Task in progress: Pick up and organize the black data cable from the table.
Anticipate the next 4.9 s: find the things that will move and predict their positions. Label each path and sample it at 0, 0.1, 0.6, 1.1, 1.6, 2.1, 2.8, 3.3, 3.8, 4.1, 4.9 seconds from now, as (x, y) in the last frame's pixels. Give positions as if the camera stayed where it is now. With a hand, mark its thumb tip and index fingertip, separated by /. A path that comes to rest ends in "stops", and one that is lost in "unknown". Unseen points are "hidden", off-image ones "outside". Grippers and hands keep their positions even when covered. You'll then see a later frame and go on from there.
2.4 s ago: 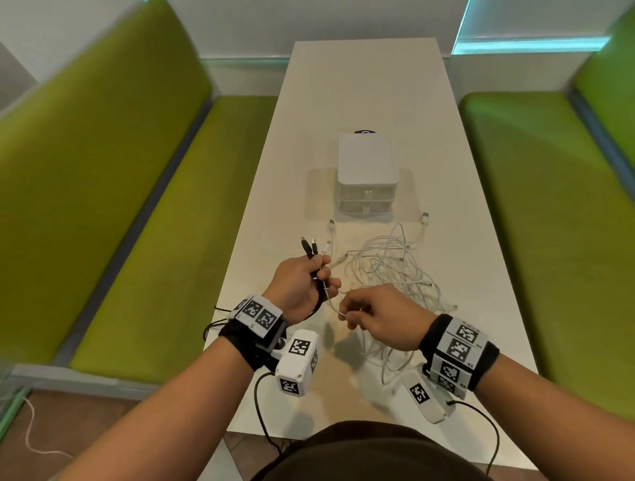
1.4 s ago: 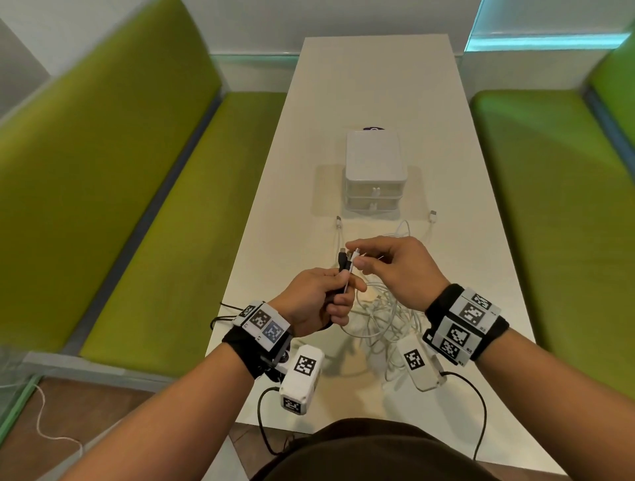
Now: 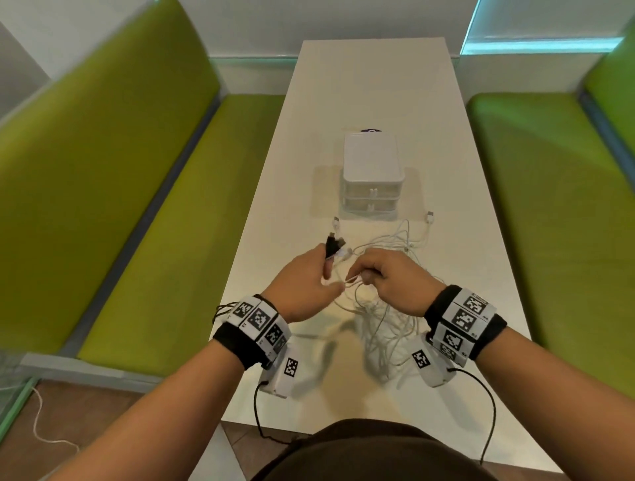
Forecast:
bundle of black data cables: (331, 250) (339, 259) (317, 244) (313, 243) (354, 260) (313, 241) (327, 259) (332, 238) (343, 256) (299, 227) (306, 238)
tangled white data cables: (384, 305) (383, 307) (386, 284) (386, 288) (386, 303) (377, 289) (372, 279) (373, 288) (384, 287) (372, 281) (369, 282)
left hand: (342, 280)/(334, 269) (347, 288)/(340, 277) (304, 265)/(310, 249) (333, 259)/(328, 255) (353, 274)/(347, 268) (304, 255)/(305, 255) (317, 268)/(314, 263) (343, 254)/(337, 258) (340, 272)/(335, 261) (316, 238)/(312, 243) (322, 254)/(312, 254)
right hand: (362, 275)/(350, 279) (358, 274)/(350, 276) (364, 268)/(360, 275) (360, 269)/(393, 288) (361, 269)/(360, 282) (373, 266)/(363, 270) (373, 281)/(352, 282) (353, 271)/(361, 272) (350, 268)/(351, 272) (364, 275)/(381, 294) (364, 276)/(366, 285)

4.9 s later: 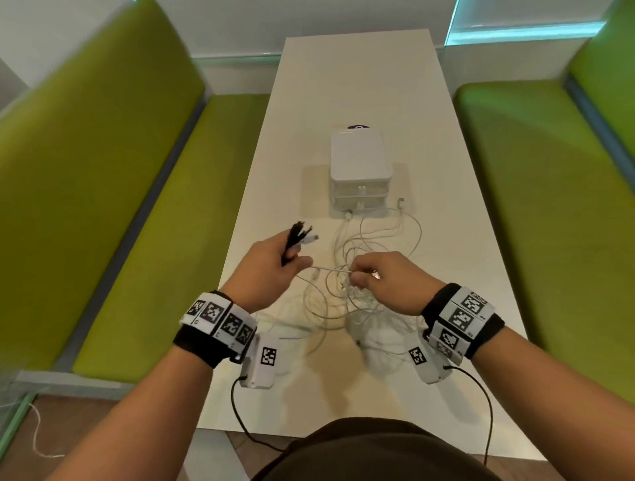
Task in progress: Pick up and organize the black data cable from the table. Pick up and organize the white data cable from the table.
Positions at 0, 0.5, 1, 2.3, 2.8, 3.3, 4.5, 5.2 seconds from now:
bundle of black data cables: (293, 241) (276, 231) (159, 237) (318, 244) (327, 258) (326, 240) (354, 267) (343, 282)
tangled white data cables: (359, 283) (354, 271) (365, 265) (367, 288) (363, 290) (348, 303) (348, 303) (343, 301)
left hand: (310, 257)/(299, 258) (303, 249)/(277, 250) (161, 262)/(153, 247) (335, 245)/(334, 263) (331, 257)/(349, 264) (332, 245)/(341, 255) (302, 303)/(295, 275) (206, 283)/(214, 300)
right hand: (354, 276)/(357, 285) (357, 272)/(350, 273) (365, 320)/(365, 305) (373, 249)/(366, 258) (344, 286)/(342, 295) (358, 273)/(342, 256) (396, 192)/(389, 215) (429, 196)/(421, 217)

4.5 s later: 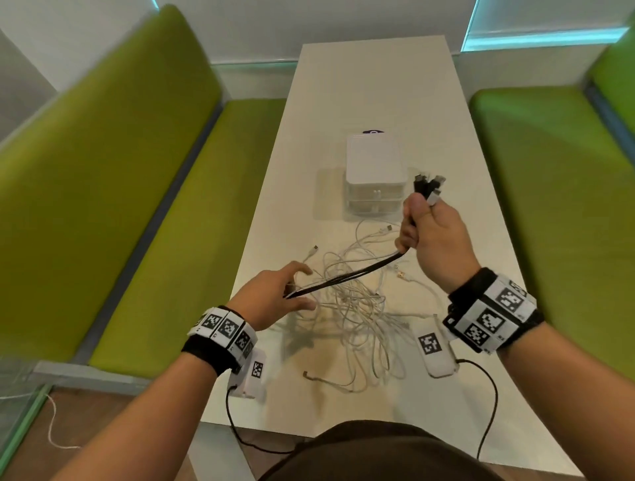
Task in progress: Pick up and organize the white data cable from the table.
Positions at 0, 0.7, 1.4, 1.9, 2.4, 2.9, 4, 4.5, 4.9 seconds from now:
bundle of black data cables: (369, 270) (358, 284) (358, 303) (383, 281) (372, 284) (348, 286) (380, 260) (348, 237) (324, 211)
tangled white data cables: (357, 305) (359, 302) (359, 306) (367, 308) (367, 308) (367, 308) (367, 308) (369, 323) (358, 307)
left hand: (316, 304)/(310, 276) (223, 282)/(231, 298) (228, 263)/(223, 261) (358, 319)/(334, 274) (340, 304)/(314, 303) (256, 308)/(238, 315) (368, 238)/(376, 253) (351, 201)/(362, 223) (343, 228)/(331, 231)
right hand: (413, 196)/(406, 219) (446, 201)/(437, 222) (434, 203)/(425, 225) (453, 188)/(441, 207) (436, 210)/(430, 228) (435, 226)/(429, 241) (385, 242)/(370, 247) (367, 296)/(347, 288) (367, 273)/(403, 284)

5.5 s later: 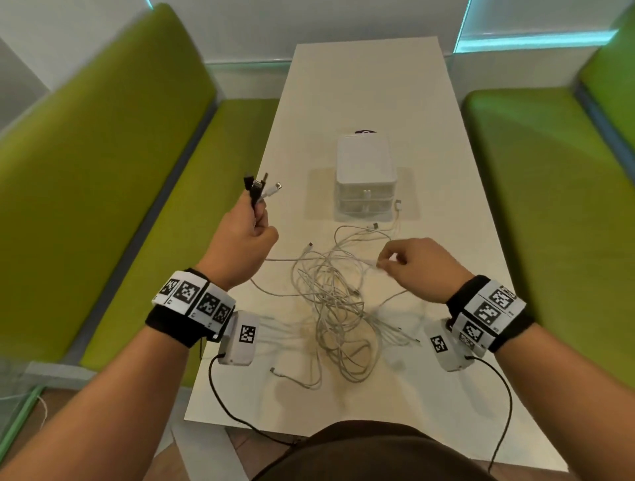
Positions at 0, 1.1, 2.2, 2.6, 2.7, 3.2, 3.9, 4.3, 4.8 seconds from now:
bundle of black data cables: (255, 196) (315, 209) (296, 250) (335, 265) (321, 255) (312, 232) (263, 232) (336, 241) (262, 222)
tangled white data cables: (335, 298) (336, 314) (373, 315) (374, 323) (378, 320) (374, 315) (376, 308) (371, 319) (383, 303)
left hand: (270, 226)/(263, 220) (319, 246)/(316, 231) (292, 268)/(284, 254) (330, 272)/(325, 261) (326, 269)/(317, 261) (303, 259)/(303, 233) (252, 241)/(249, 239) (342, 262)/(335, 254) (277, 237)/(260, 243)
right hand: (379, 262)/(382, 272) (329, 236)/(324, 236) (365, 267)/(366, 278) (354, 277)/(386, 291) (359, 275)/(385, 293) (363, 260)/(367, 275) (378, 257)/(377, 266) (347, 260)/(361, 261) (373, 264)/(402, 280)

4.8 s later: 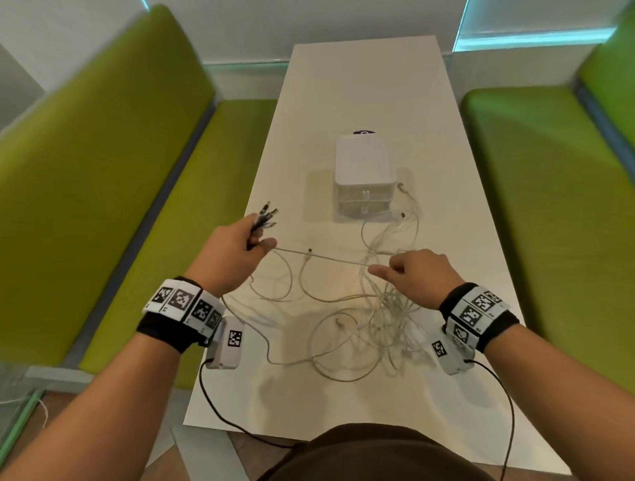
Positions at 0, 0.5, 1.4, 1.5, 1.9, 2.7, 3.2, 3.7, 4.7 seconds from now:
bundle of black data cables: (259, 225) (175, 185) (349, 234) (350, 235) (328, 283) (332, 296) (327, 311) (355, 267) (336, 272)
left hand: (275, 240)/(257, 246) (173, 203)/(165, 188) (344, 252)/(353, 265) (350, 254)/(358, 263) (258, 305)/(234, 322) (217, 292)/(222, 282) (180, 329)/(182, 278) (354, 293)/(334, 302) (337, 283)/(345, 256)
right hand: (372, 266)/(401, 282) (374, 281)/(377, 258) (344, 237)/(323, 237) (347, 229)/(327, 244) (405, 208)/(397, 229) (409, 209)/(405, 234) (388, 224)/(386, 249) (363, 218)/(357, 241) (330, 267)/(326, 275)

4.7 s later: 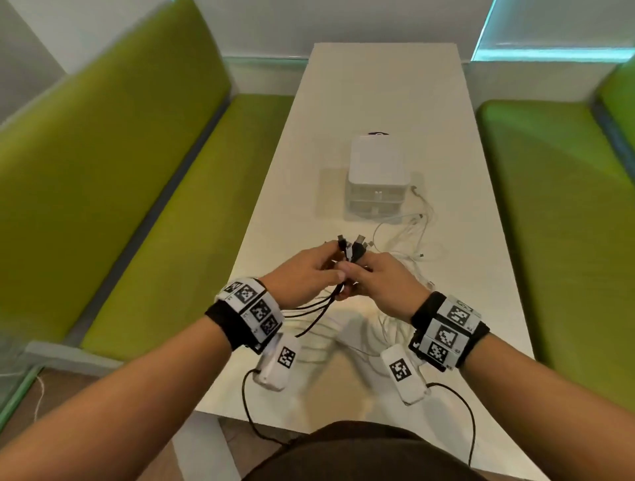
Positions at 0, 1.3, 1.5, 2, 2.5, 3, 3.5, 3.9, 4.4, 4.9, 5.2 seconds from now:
bundle of black data cables: (346, 268) (325, 264) (330, 259) (330, 259) (323, 251) (330, 258) (299, 231) (344, 257) (314, 224) (312, 235) (345, 247)
tangled white data cables: (395, 312) (409, 287) (407, 283) (399, 273) (394, 275) (393, 269) (385, 271) (392, 278) (381, 267) (378, 272) (378, 279)
left hand: (347, 278)/(355, 253) (333, 281)/(337, 279) (334, 263)/(340, 278) (336, 264)/(346, 270) (326, 254)/(338, 260) (330, 262)/(329, 273) (313, 249)/(311, 252) (341, 271)/(337, 267) (329, 246)/(330, 235) (318, 263)/(305, 249) (353, 264)/(341, 263)
right hand: (341, 263)/(336, 270) (361, 353)/(370, 361) (358, 339)/(357, 339) (337, 280)/(342, 284) (330, 296)/(331, 294) (354, 283)/(356, 290) (366, 278)/(371, 290) (358, 275)/(347, 273) (365, 284)/(357, 286) (361, 265)/(361, 275) (355, 264)/(358, 269)

